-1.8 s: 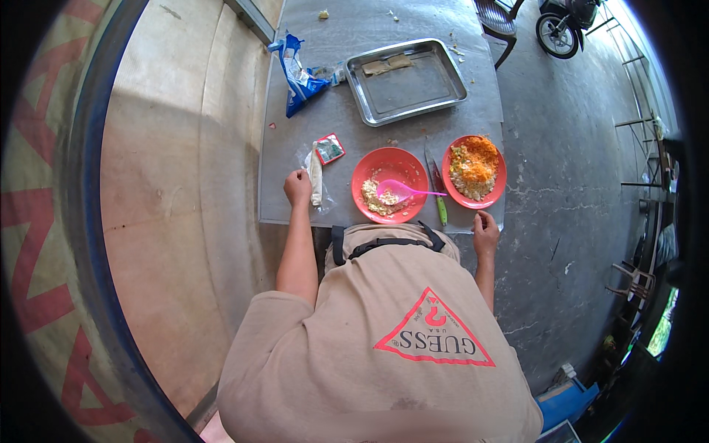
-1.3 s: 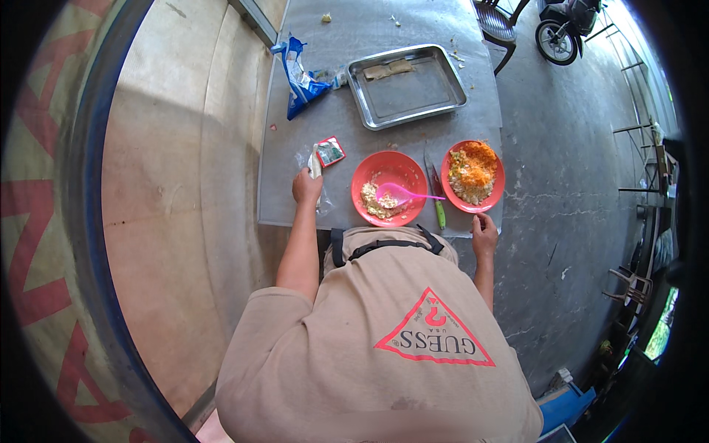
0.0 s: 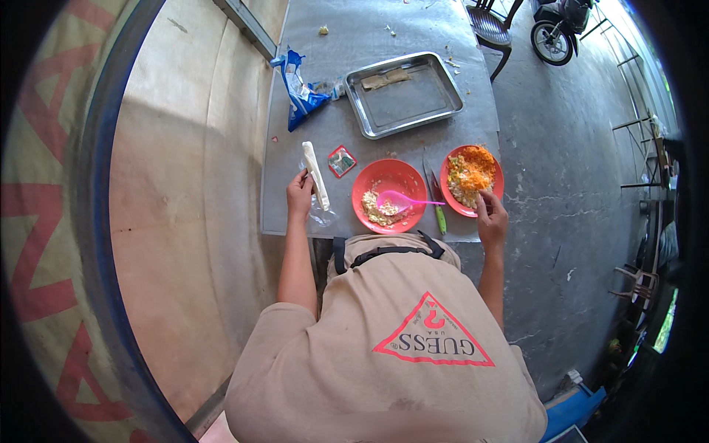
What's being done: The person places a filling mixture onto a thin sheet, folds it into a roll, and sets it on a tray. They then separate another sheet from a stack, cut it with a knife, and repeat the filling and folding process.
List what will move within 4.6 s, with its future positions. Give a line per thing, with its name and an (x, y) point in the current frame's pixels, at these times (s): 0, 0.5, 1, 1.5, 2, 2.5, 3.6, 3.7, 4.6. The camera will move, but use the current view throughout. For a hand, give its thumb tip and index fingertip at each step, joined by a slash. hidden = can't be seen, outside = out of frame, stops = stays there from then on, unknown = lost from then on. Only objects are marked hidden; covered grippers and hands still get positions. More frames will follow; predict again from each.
rolled stack of white pastry sheets: (316, 175) (366, 159) (369, 170) (354, 174) (370, 175) (378, 186) (378, 190) (379, 190) (384, 194)
left hand: (310, 175)/(309, 168) (346, 150)/(370, 151) (350, 156)/(382, 145) (340, 167)/(360, 150) (355, 174)/(378, 163) (360, 176)/(385, 165) (358, 175)/(383, 166) (359, 176)/(384, 167) (364, 175)/(393, 173)
right hand: (479, 197)/(479, 191) (376, 158)/(372, 147) (375, 180)/(379, 164) (361, 197)/(365, 176) (377, 184)/(387, 173) (381, 175)/(384, 166) (382, 179)/(385, 172) (380, 183)/(385, 175) (393, 201)/(393, 194)

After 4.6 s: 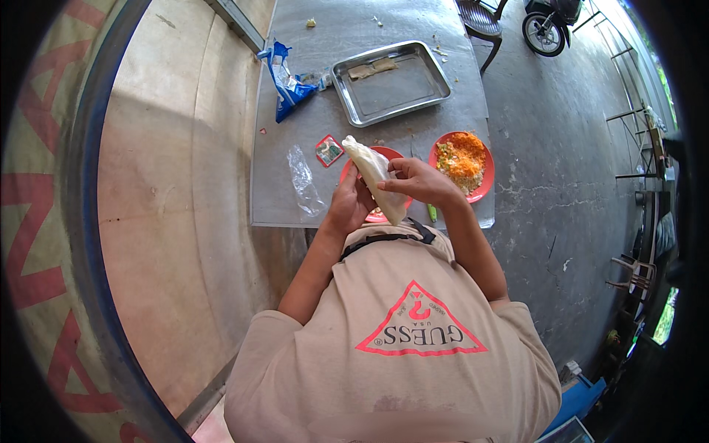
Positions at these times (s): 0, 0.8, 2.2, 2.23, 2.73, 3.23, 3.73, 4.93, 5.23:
rolled stack of white pastry sheets: (370, 179) (362, 179) (361, 180) (361, 180) (343, 180) (307, 182) (299, 181) stops
single thin pastry sheet: (380, 181) (370, 176) (374, 172) (374, 172) (410, 144) (422, 152) (418, 152) (395, 172) (383, 183)
left hand: (350, 161)/(379, 159) (342, 163)/(361, 156) (351, 161)/(374, 152) (351, 160)/(374, 150) (334, 166)/(346, 161) (301, 171)/(305, 171) (297, 172)/(295, 172) (363, 163)/(377, 153) (353, 167)/(371, 161)
right hand: (379, 185)/(379, 180) (367, 170)/(361, 164) (365, 163)/(359, 161) (367, 163)/(360, 160) (431, 131)/(423, 122) (442, 134)/(434, 128) (435, 135)/(428, 130) (429, 151)/(421, 145) (418, 162)/(405, 162)

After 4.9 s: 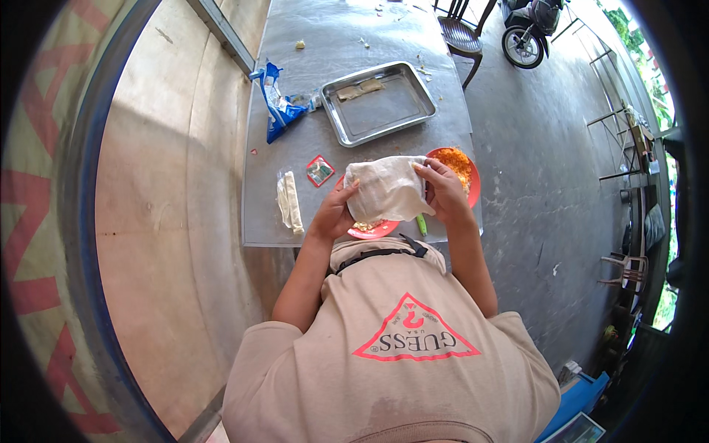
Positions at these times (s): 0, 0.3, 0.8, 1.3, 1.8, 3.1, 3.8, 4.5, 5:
single thin pastry sheet: (387, 188) (375, 199) (372, 212) (371, 226) (340, 200) (252, 173) (343, 139) (332, 147) (342, 157)
green-handled knife: hidden hidden hidden hidden (408, 187) (443, 203) (377, 182) (376, 185) (386, 181)
left hand: (355, 180)/(368, 170) (345, 185)/(362, 178) (332, 199)/(355, 189) (339, 215)/(366, 205) (314, 194)/(330, 183) (210, 179)/(226, 153) (310, 136)/(331, 117) (298, 147)/(319, 126) (318, 177)/(327, 161)
right hand: (419, 166)/(411, 161) (408, 178)/(395, 179) (404, 185)/(394, 183) (400, 187)/(389, 184) (406, 201)/(409, 200) (451, 221)/(453, 211) (376, 202)/(381, 189) (378, 200)/(382, 190) (395, 200)/(398, 187)

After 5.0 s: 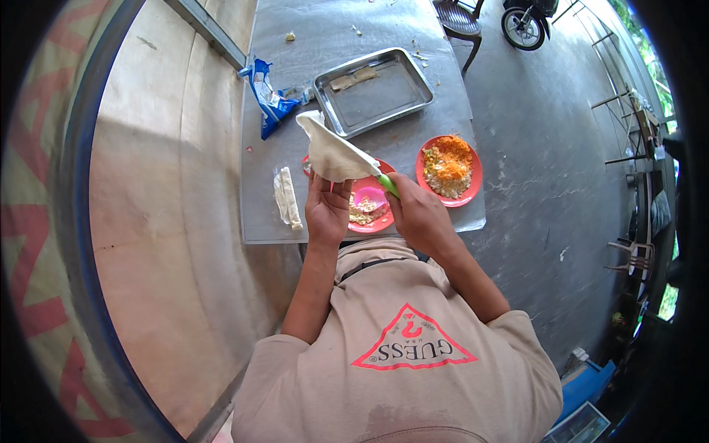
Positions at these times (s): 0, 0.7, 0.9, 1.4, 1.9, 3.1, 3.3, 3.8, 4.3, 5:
single thin pastry sheet: (335, 152) (341, 117) (339, 99) (314, 108) (327, 98) (373, 139) (377, 165) (375, 164) (375, 167) (325, 93)
green-handled knife: (379, 177) (389, 131) (382, 105) (361, 107) (377, 102) (409, 136) (420, 148) (413, 156) (408, 155) (395, 77)
left hand: (310, 174)/(320, 157) (336, 134)/(347, 116) (338, 117)/(344, 102) (334, 124)/(361, 84) (358, 108)/(359, 91) (402, 152)/(403, 106) (400, 151)/(406, 131) (392, 161)/(396, 148) (390, 174)/(384, 156) (341, 122)/(350, 82)
right hand: (389, 195)/(392, 182) (421, 160)/(415, 147) (428, 133)/(420, 127) (414, 136)/(402, 126) (422, 129)/(415, 118) (445, 159)/(434, 137) (447, 171)/(435, 147) (446, 177)/(433, 154) (441, 173)/(429, 154) (479, 108)/(455, 85)

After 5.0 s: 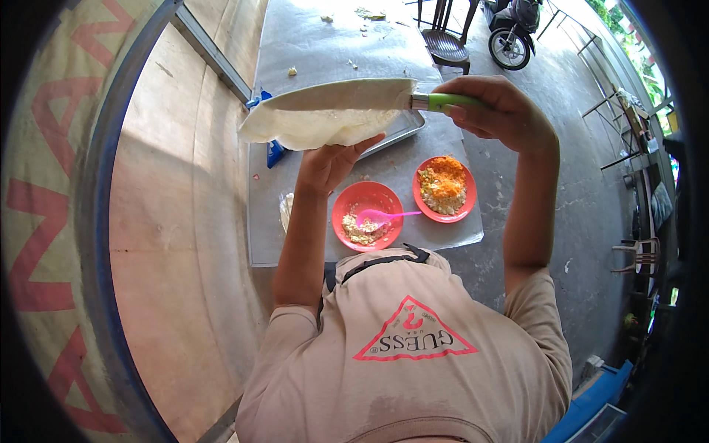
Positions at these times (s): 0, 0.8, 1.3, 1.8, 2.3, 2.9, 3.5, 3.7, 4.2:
single thin pastry sheet: (326, 116) (335, 110) (326, 112) (322, 116) (319, 119) (332, 114) (344, 111) (351, 109) (357, 113)
green-handled knife: (382, 96) (383, 91) (376, 100) (374, 103) (377, 103) (385, 97) (402, 95) (405, 94) (416, 97)
left hand: (340, 141)/(347, 107) (346, 145)/(354, 114) (341, 133)/(358, 95) (361, 118)/(371, 93) (360, 118)/(358, 104) (360, 125)/(363, 92) (318, 120)/(317, 81) (340, 117)/(329, 86) (355, 120)/(332, 92)
right hand: (453, 115)/(432, 99) (447, 110)/(431, 100) (441, 119)/(425, 107) (437, 124)/(419, 107) (442, 123)/(424, 107) (450, 118)/(434, 104) (473, 119)/(457, 101) (478, 123)/(461, 104) (489, 122)/(472, 107)

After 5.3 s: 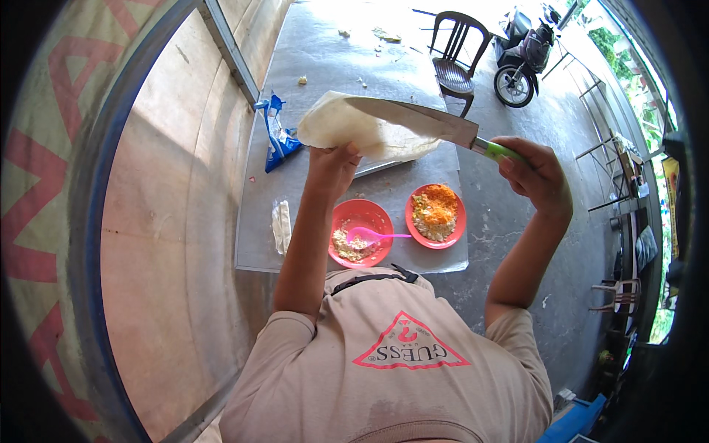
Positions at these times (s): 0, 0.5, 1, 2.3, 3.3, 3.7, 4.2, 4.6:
single thin pastry sheet: (366, 127) (366, 147) (346, 144) (383, 172) (360, 151) (333, 142) (317, 103) (325, 87)
green-handled knife: (441, 127) (439, 143) (432, 145) (435, 162) (430, 154) (405, 162) (381, 152) (374, 155)
left hand: (352, 143)/(341, 108) (324, 132)/(322, 96) (296, 156)/(343, 110) (372, 165)/(369, 149) (339, 154)/(359, 120) (309, 129)/(316, 109) (295, 70)/(322, 41) (308, 45)/(341, 6)
right hand: (502, 160)/(489, 146) (495, 176)/(484, 156) (486, 180)/(476, 159) (480, 187)/(470, 169) (476, 187)/(467, 172) (446, 197)/(437, 178) (401, 186)/(394, 163) (376, 180)/(370, 151)

